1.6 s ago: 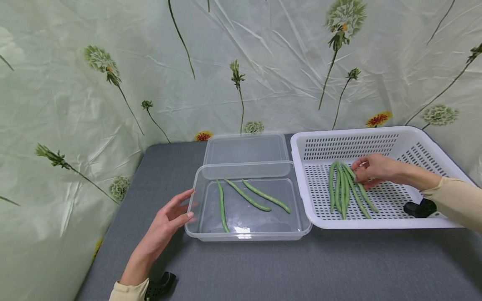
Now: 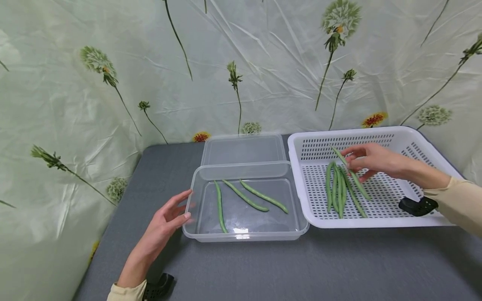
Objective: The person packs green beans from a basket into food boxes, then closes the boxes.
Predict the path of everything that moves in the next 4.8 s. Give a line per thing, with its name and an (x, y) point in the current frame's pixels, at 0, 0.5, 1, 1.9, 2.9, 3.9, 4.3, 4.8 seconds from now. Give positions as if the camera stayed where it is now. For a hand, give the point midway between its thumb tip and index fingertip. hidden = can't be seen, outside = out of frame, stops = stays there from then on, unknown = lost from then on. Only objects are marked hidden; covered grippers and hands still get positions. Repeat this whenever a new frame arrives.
green bean: (352, 173) (346, 164) (336, 157) (311, 156) (282, 170) (243, 208) stops
right hand: (343, 160) (341, 152) (331, 142) (307, 143) (276, 157) (255, 176) (260, 174) (282, 162)

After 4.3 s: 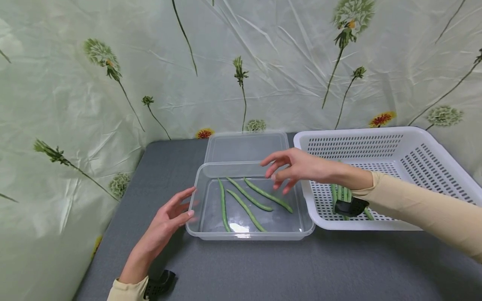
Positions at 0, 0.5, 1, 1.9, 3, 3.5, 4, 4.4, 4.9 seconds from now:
green bean: (357, 193) (357, 193) (357, 193) (357, 193) (357, 193) (357, 193) (358, 192) (363, 187) (359, 179)
right hand: (266, 173) (288, 162) (309, 155) (340, 163) (356, 174) (352, 178) (349, 178) (347, 171) (346, 167)

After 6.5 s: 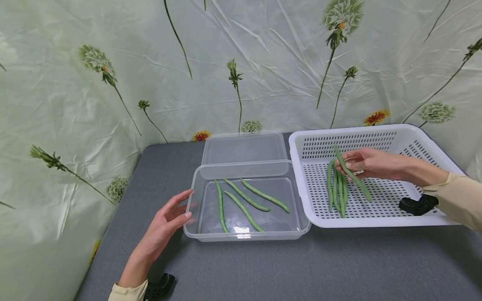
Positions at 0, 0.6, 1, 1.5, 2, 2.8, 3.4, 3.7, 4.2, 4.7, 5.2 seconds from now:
green bean: (352, 175) (346, 169) (346, 167) (342, 161) (335, 160) (307, 162) (279, 179) (276, 203) stops
right hand: (339, 167) (341, 162) (341, 159) (339, 152) (332, 150) (303, 152) (275, 169) (276, 170) (289, 165) (311, 156) (331, 159)

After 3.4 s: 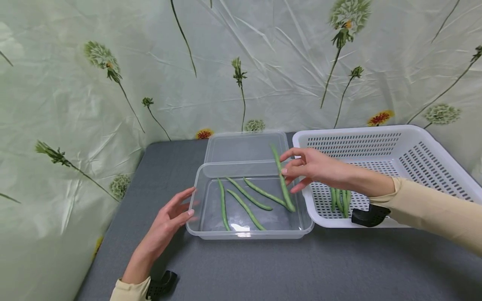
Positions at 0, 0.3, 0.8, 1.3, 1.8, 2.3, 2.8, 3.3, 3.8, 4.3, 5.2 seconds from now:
green bean: (282, 178) (279, 202) stops
green bean: (349, 192) (349, 192) (349, 192) (349, 192) (349, 192) (349, 192) (349, 192) (344, 186) (346, 185) (346, 185) (340, 177)
right hand: (279, 168) (280, 169) (293, 164) (315, 156) (335, 159) (344, 168) (344, 171) (341, 171) (336, 172) (340, 174) (333, 171)

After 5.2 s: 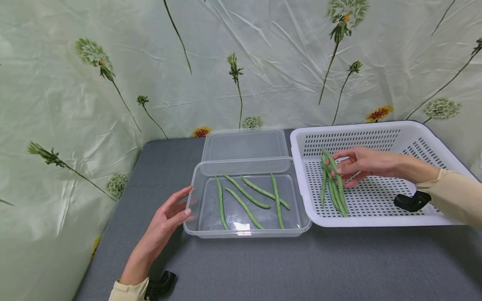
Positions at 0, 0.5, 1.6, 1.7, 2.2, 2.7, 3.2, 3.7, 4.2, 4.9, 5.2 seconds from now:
green bean: (338, 175) (338, 166) (328, 155) (327, 155) (318, 154) (297, 165) (279, 179) (268, 198) stops
right hand: (331, 168) (332, 154) (323, 144) (322, 143) (314, 142) (292, 153) (274, 166) (273, 167) (282, 160) (311, 147) (321, 152)

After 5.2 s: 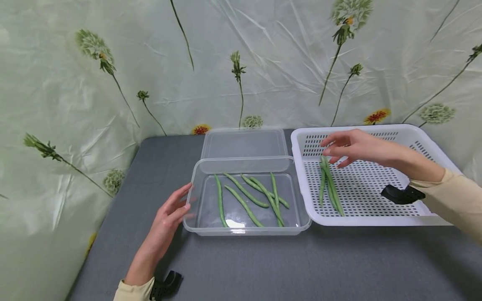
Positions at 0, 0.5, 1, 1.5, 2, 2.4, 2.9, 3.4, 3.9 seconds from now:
green bean: (332, 186) (332, 186) (332, 186) (335, 186) (337, 186) (336, 180) (336, 170) (331, 160) (304, 165)
right hand: (322, 152) (329, 165) (330, 180) (331, 182) (333, 178) (330, 169) (328, 157) (322, 143) (295, 149)

